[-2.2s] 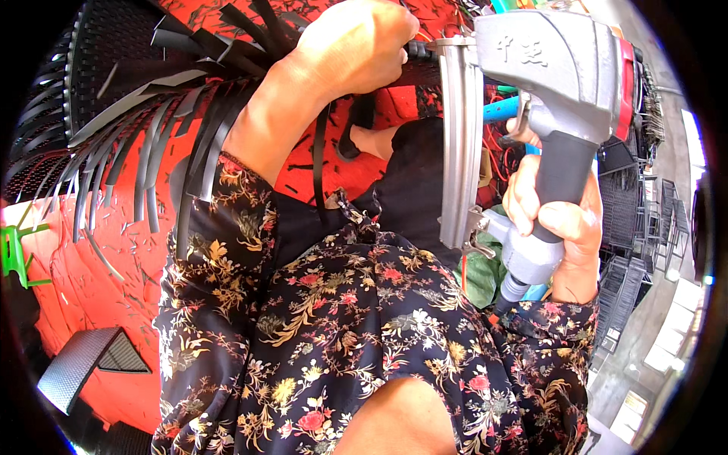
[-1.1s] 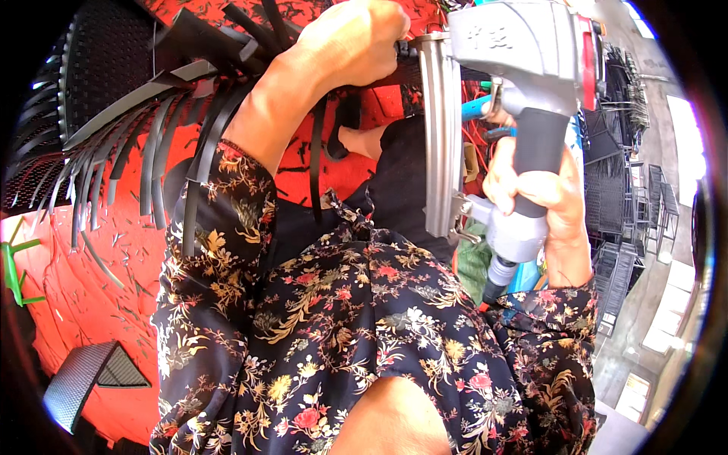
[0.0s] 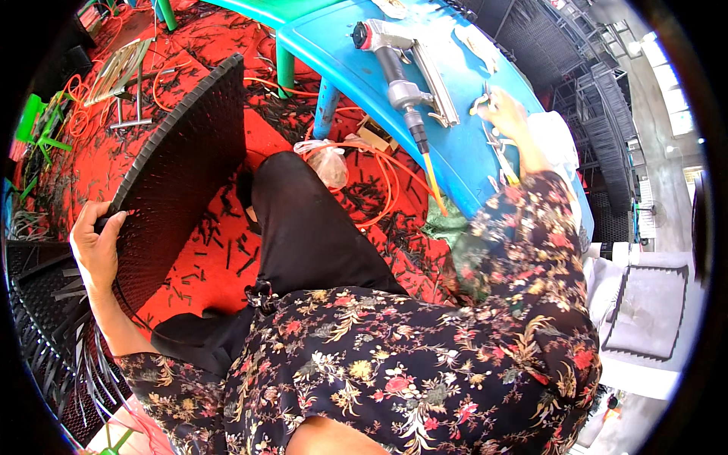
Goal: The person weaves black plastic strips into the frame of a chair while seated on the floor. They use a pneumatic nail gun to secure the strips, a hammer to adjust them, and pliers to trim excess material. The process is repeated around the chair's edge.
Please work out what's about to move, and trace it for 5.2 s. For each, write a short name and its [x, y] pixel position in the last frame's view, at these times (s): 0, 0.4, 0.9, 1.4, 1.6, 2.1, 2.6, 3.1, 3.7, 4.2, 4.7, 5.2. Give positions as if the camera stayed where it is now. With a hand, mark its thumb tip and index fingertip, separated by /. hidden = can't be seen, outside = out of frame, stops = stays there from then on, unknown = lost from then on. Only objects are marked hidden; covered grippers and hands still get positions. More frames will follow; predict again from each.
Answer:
wooden-handled hammer: hidden [516, 200] [522, 110] [171, 209] [155, 220] [177, 220] [154, 206] [167, 191] [512, 153] [510, 157] [510, 157] hidden
yellow-handled pliers: [497, 148] [497, 148] [497, 148] [497, 148] [497, 148] [497, 148] [497, 148] [497, 148] [497, 148] [497, 148] [507, 91] [113, 184]
black woven chair frame: [165, 199] [162, 195] [142, 240] [148, 234] [150, 235] [156, 230] [157, 232] [153, 230] [163, 213] [152, 214] [129, 252] [124, 252]
left hand: [118, 211]/[114, 207] [114, 207]/[109, 202] [135, 202]/[126, 191] [145, 183]/[132, 169] [148, 178]/[137, 170] [148, 176]/[137, 168] [150, 175]/[139, 170] [150, 180]/[135, 166] [116, 210]/[96, 173] [98, 224]/[75, 189] [110, 216]/[75, 186] [100, 197]/[100, 193]
right hand: [481, 109]/[493, 91] [513, 165]/[519, 162] [526, 89]/[524, 77] [208, 177]/[180, 148] [191, 164]/[167, 146] [202, 213]/[183, 175] [172, 180]/[167, 166] [182, 176]/[180, 163] [501, 127]/[503, 123] [486, 131]/[488, 104] [502, 93]/[502, 82] [162, 154]/[142, 126]

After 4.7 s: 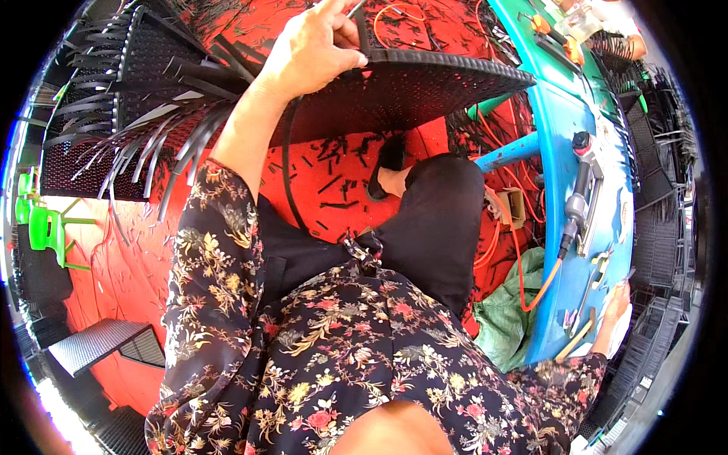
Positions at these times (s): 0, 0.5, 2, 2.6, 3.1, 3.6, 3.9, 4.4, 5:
yellow-handled pliers: [621, 290] [464, 70] hidden hidden hidden hidden hidden hidden hidden
black woven chair frame: [336, 102] [346, 100] [336, 104] [348, 120] [281, 151] [277, 130] [285, 122] [234, 119] [278, 133]
left hand: [359, 61]/[353, 3] [386, 42]/[387, 40] [373, 3]/outside [383, 45]/outside [391, 137]/[393, 124] [397, 115]/[392, 98] [395, 117]/[392, 97] [382, 98]/[393, 84] [386, 111]/[401, 88]
right hand: [616, 287]/[621, 279] [465, 90]/[478, 57] [469, 101]/[470, 68] [421, 55]/[417, 40] [431, 71]/[419, 86] [450, 61]/[439, 72] [380, 12]/[391, 37] [361, 46]/[362, 40] [401, 72]/[372, 41]

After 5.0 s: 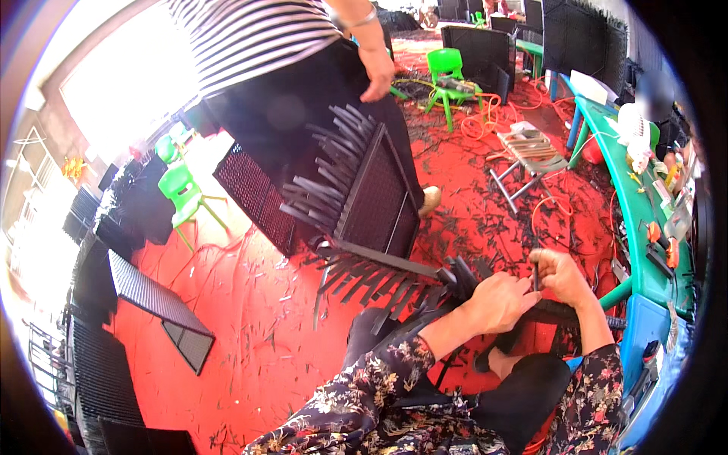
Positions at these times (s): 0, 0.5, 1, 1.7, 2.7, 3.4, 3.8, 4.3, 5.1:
black woven chair frame: [449, 290] [447, 281] [453, 278] [456, 276] [452, 275] [457, 291] [458, 295] [518, 307] [511, 312]
left hand: [521, 306]/[536, 293] [520, 306]/[532, 297] [522, 302]/[534, 294] [515, 298]/[535, 293] [519, 298]/[530, 294] [522, 314]/[518, 307] [518, 317]/[522, 304] [518, 307]/[520, 296] [517, 307]/[517, 296]
right hand: [540, 279]/[531, 248] [537, 274]/[530, 271] [541, 264]/[534, 259] [531, 290]/[523, 283] [540, 302]/[545, 302] [545, 299]/[550, 304] [527, 272]/[533, 276] [517, 261]/[528, 258] [634, 389]/[639, 397]

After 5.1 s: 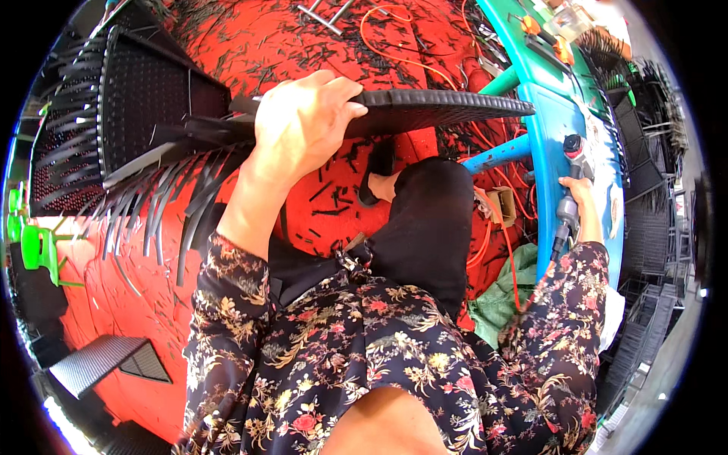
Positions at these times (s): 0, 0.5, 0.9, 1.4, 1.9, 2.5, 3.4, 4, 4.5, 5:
silver pneumatic nail gun: [576, 182] [595, 155] [522, 155] [478, 153] [474, 154] [559, 159] [557, 169] stops
yellow-handled pliers: [597, 268] [597, 268] [597, 268] [597, 268] [597, 268] [597, 268] [597, 268] [562, 267] [578, 268] [433, 99]
black woven chair frame: [355, 116] [360, 127] [277, 126] [269, 132] [276, 131] [368, 133] [345, 112] [328, 112] [320, 125] [322, 126]
left hand: [361, 107]/[354, 93] [360, 108]/[361, 93] [365, 107]/[364, 94] [372, 111]/[373, 100] [375, 118]/[382, 102] [362, 117]/[369, 101] [294, 87]/[298, 77] [307, 85]/[311, 53] [333, 74]/[335, 15] [358, 66]/[338, 69]
right hand: [562, 180]/[570, 188] [583, 167]/[588, 167] [515, 218]/[510, 201] [475, 220]/[470, 200] [476, 214]/[471, 202] [557, 180]/[547, 170] [588, 226]/[596, 236] [545, 280]/[567, 259] [574, 269]/[579, 264] [459, 120]/[463, 88]

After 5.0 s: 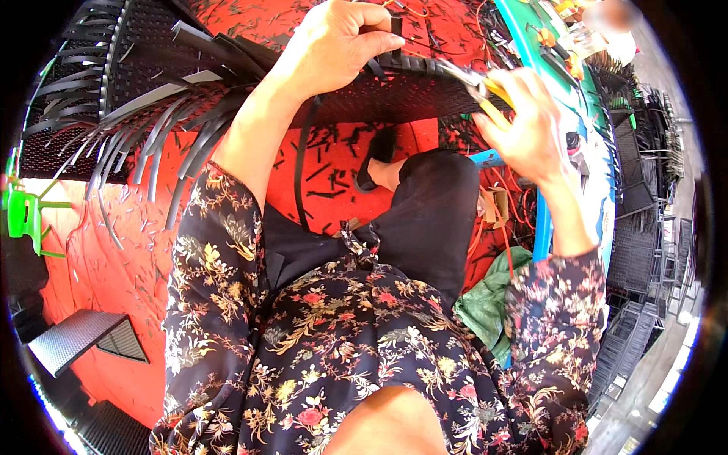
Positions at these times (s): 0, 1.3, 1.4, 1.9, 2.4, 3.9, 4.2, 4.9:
wooden-handled hammer: hidden hidden hidden [553, 314] [587, 282] [565, 229] [564, 309] hidden
yellow-handled pliers: [480, 89] [583, 248] [569, 241] stops
black woven chair frame: [347, 100] [371, 98] [363, 96] [353, 96] [303, 109] [326, 105] [323, 103] [330, 112]
left hand: [395, 42]/[373, 43] [323, 62]/[326, 55] [312, 61]/[314, 56] [296, 59]/[300, 49] [306, 81]/[316, 51] [352, 42]/[348, 19] [340, 18]/outside [339, 30]/outside
right hand: [488, 116]/[498, 84] [581, 246]/[576, 253] [587, 246]/[580, 251] [581, 289]/[581, 288] [598, 262]/[607, 256] [566, 189]/[582, 169] [577, 280]/[587, 278] [357, 69]/[358, 29]

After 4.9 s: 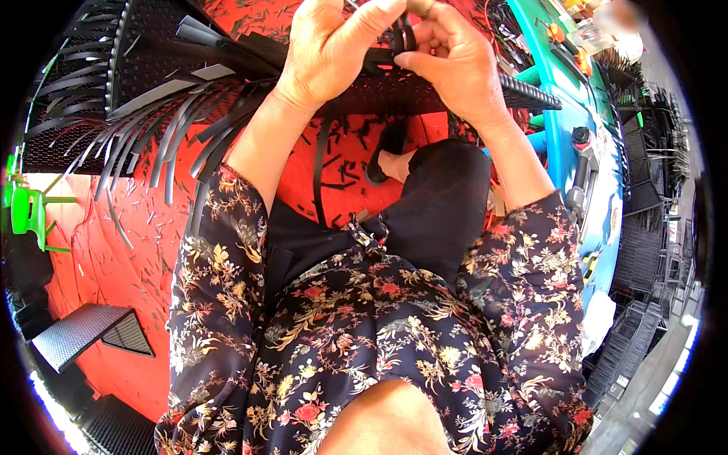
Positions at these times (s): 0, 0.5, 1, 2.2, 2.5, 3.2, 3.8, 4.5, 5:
black woven chair frame: [364, 91] [296, 77] [281, 89] [281, 96] [278, 93] [268, 79] [266, 76] [261, 84] [281, 96]
left hand: [389, 7]/outside [414, 41]/[424, 10] [398, 72]/[395, 61] [401, 95]/[416, 75] [391, 88]/[404, 71] [382, 68]/[413, 54] [376, 68]/[407, 55] [392, 67]/[400, 51] [398, 88]/[393, 66]
right hand: [398, 53]/[405, 13] [417, 38]/[426, 2] [452, 41]/[443, 49] [380, 46]/[386, 41] [407, 51]/[377, 28] [407, 50]/[388, 41] [405, 60]/[381, 52] [424, 70]/[436, 67] [397, 32]/[408, 33]

